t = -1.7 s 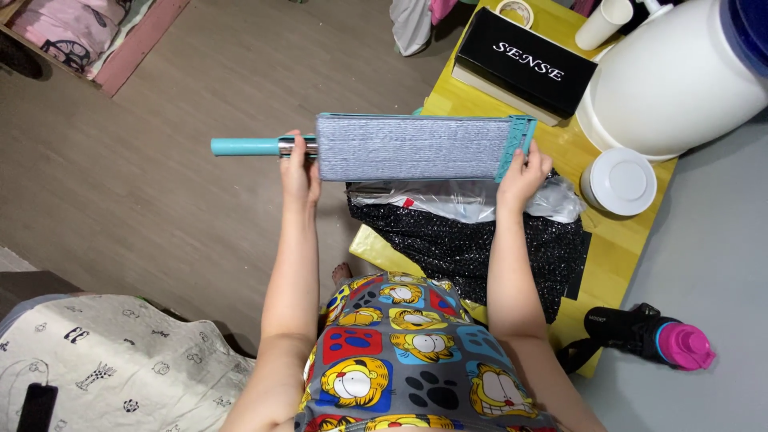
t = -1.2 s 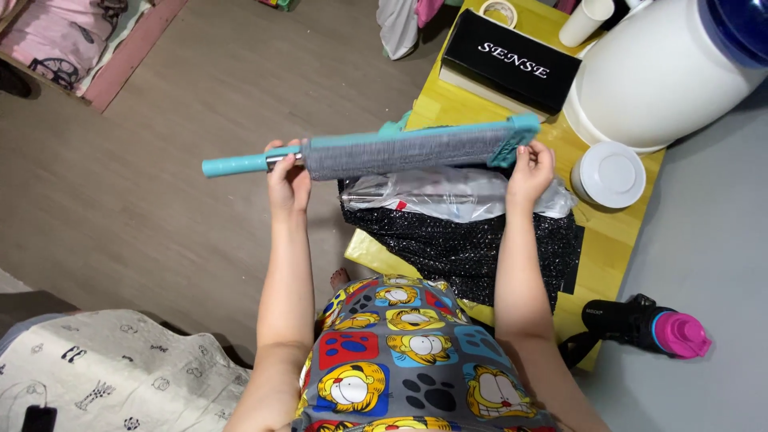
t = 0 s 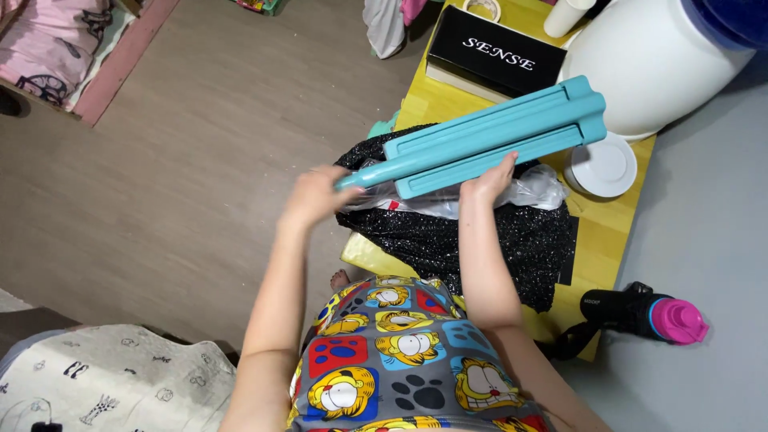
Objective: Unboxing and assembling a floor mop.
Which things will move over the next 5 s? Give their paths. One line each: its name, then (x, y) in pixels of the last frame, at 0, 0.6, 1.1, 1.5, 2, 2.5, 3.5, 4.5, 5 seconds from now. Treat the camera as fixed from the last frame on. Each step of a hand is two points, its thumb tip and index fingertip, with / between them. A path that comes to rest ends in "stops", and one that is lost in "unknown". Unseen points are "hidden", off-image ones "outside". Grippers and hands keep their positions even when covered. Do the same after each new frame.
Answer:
teal flat mop head with grey pad: (486, 140) (492, 121) (506, 96) (522, 92) (553, 113) (539, 104) (520, 117) (438, 109) (453, 113)
left hand: (359, 186)/(349, 169) (352, 213)/(343, 198) (385, 225)/(386, 209) (392, 229)/(387, 223) (354, 250)/(354, 244) (362, 246)/(365, 237) (404, 239)/(402, 207) (363, 205)/(353, 191) (363, 203)/(351, 184)
right hand: (516, 154)/(509, 144) (521, 136)/(513, 129) (470, 150)/(450, 131) (493, 145)/(471, 131) (530, 143)/(518, 129) (519, 119)/(531, 116) (472, 133)/(503, 143) (418, 160)/(424, 151) (424, 155)/(431, 144)

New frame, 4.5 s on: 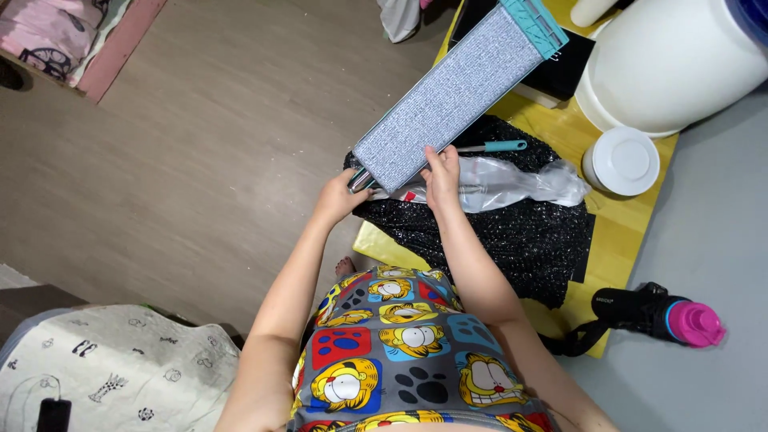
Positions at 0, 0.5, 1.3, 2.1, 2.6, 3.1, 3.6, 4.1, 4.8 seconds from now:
teal flat mop head with grey pad: (450, 96) (466, 101) (483, 103) (476, 110) (431, 107) (456, 150) stops
printed white plastic bag: (480, 184) (480, 184) (480, 184) (480, 184) (471, 193) (471, 197) stops
plain steel pole section: (468, 190) (468, 190) (468, 190) (468, 190) (468, 190) (468, 190) hidden hidden (438, 196)
left hand: (371, 193)/(361, 179) (370, 191)/(359, 171) (395, 185)/(385, 160) (394, 180)/(383, 153) (338, 177)/(326, 156) (365, 182)/(362, 168) (371, 166)/(371, 154) (370, 200)/(367, 202) (361, 203)/(357, 189)
right hand: (428, 148)/(434, 139) (435, 144)/(442, 132) (413, 166)/(428, 159) (431, 164)/(433, 163) (399, 213)/(407, 200) (394, 212)/(406, 218) (404, 208)/(401, 206) (397, 203)/(387, 199) (399, 205)/(393, 186)

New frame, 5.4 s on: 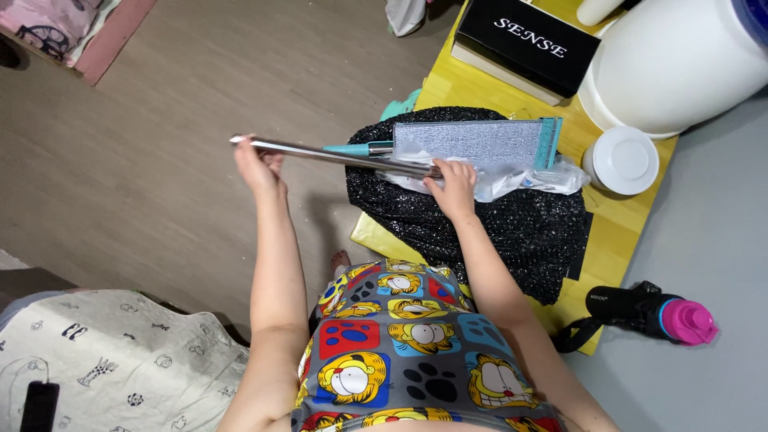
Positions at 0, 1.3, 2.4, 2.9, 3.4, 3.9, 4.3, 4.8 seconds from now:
printed white plastic bag: (494, 180) (546, 136) (447, 148) (434, 147) (420, 139) (435, 161) (542, 176) (532, 202)
plain steel pole section: (342, 157) (432, 171) (443, 184) stops
left hand: (247, 136)/(258, 135) (343, 158)/(336, 157) (318, 141)/(308, 133) (289, 128)/(296, 110) (410, 154)/(413, 149) (423, 162)/(422, 155) (373, 161)/(367, 143) (378, 167)/(369, 143)
right hand: (426, 181)/(435, 161) (556, 150)/(563, 124) (504, 166)/(514, 127) (490, 171)/(500, 124) (414, 188)/(422, 158) (448, 185)/(461, 168) (535, 200)/(551, 186) (509, 220)/(523, 216)

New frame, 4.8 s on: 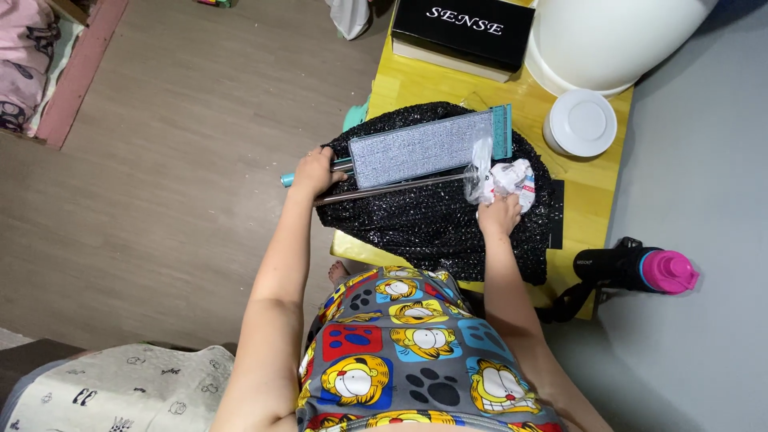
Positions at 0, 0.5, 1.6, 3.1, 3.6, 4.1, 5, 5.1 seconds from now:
teal flat mop head with grey pad: (420, 148) (403, 75) (251, 73) (96, 180) (122, 166) (174, 163) (153, 226) (136, 230)
printed white plastic bag: (502, 180) (508, 176) (480, 178) stops
plain steel pole section: (402, 187) (402, 187) (394, 185) (335, 195) (361, 172) (336, 155) (331, 189) (334, 190)
left hand: (344, 178)/(330, 156) (322, 163)/(306, 150) (285, 166)/(272, 166) (216, 163)/(231, 168) (223, 158)/(239, 163) (237, 159)/(247, 156) (223, 173)/(234, 177) (219, 173)/(232, 177)
right hand: (483, 202)/(496, 196) (483, 203)/(505, 185) (378, 181)/(380, 173) (345, 177)/(327, 158) (344, 172)/(325, 154) (318, 163)/(295, 145) (345, 176)/(325, 159) (346, 177)/(326, 160)

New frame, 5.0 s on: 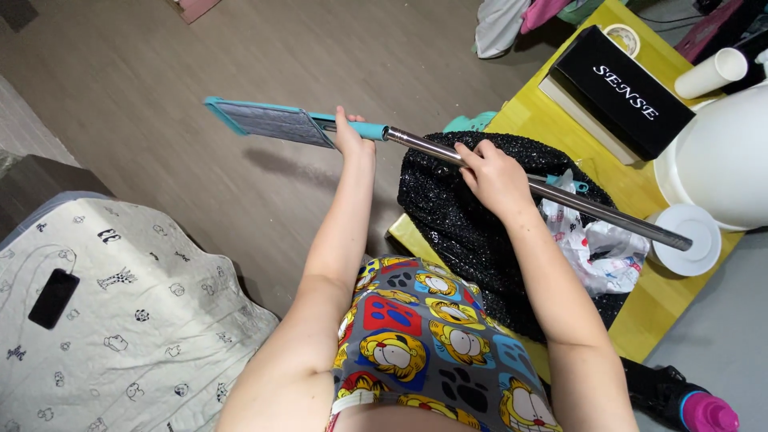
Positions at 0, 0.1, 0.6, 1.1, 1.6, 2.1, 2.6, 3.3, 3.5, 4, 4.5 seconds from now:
teal flat mop head with grey pad: (278, 122) (267, 119) (237, 72) (259, 28) (262, 23) (251, 20) (276, 14) (294, 20) (268, 33) (276, 34) (282, 27)
plain steel pole section: (534, 186) (538, 189) (512, 203) (485, 221) (466, 208) (478, 204) (478, 220) (476, 226) (502, 216) stops
left hand: (338, 107)/(345, 117) (337, 106)/(344, 116) (346, 98)/(346, 109) (395, 113)/(384, 121) (334, 66)/(339, 68) (319, 55)/(322, 59) (339, 58)/(346, 63) (361, 82)/(365, 84) (346, 79)/(350, 84) stops
right hand: (463, 172)/(456, 147) (463, 173)/(457, 148) (441, 179)/(445, 156) (418, 179)/(430, 154) (434, 192)/(444, 160) (462, 202)/(472, 197) (469, 211)/(461, 222) (463, 206)/(462, 227) (461, 207)/(476, 188) (467, 205)/(477, 189) (465, 209)/(477, 195)

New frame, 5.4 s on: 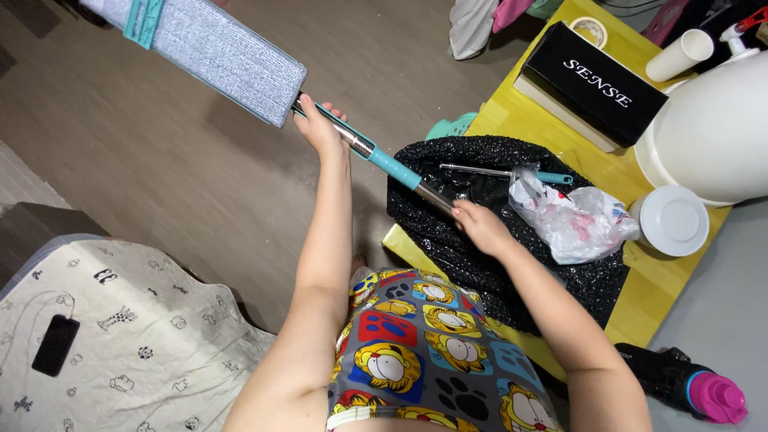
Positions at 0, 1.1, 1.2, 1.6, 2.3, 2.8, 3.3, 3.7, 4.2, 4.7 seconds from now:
teal flat mop head with grey pad: (216, 54) (232, 60) (232, 62) (237, 60) (215, 56) (240, 50) (240, 122) (293, 156) (324, 152) (333, 169)
plain steel pole section: (462, 216) (460, 232) (464, 234) (452, 237) (451, 211) (447, 239) (449, 196) (423, 164) (386, 178) (376, 147)
left hand: (302, 97)/(309, 100) (301, 98)/(311, 100) (300, 100)/(311, 102) (304, 100)/(312, 101) (288, 92)/(296, 97) (301, 92)/(309, 99) (279, 124)/(293, 127) (318, 149)/(321, 150) (346, 154)/(347, 156) (354, 146)/(360, 150)
right hand: (457, 210)/(453, 208) (443, 232)/(451, 237) (441, 232)/(454, 230) (437, 231)/(443, 238) (420, 201)/(438, 208) (410, 211)/(425, 226) (522, 208)/(491, 198) (459, 186)/(473, 132) (379, 188)/(378, 175) (388, 159)/(378, 132)

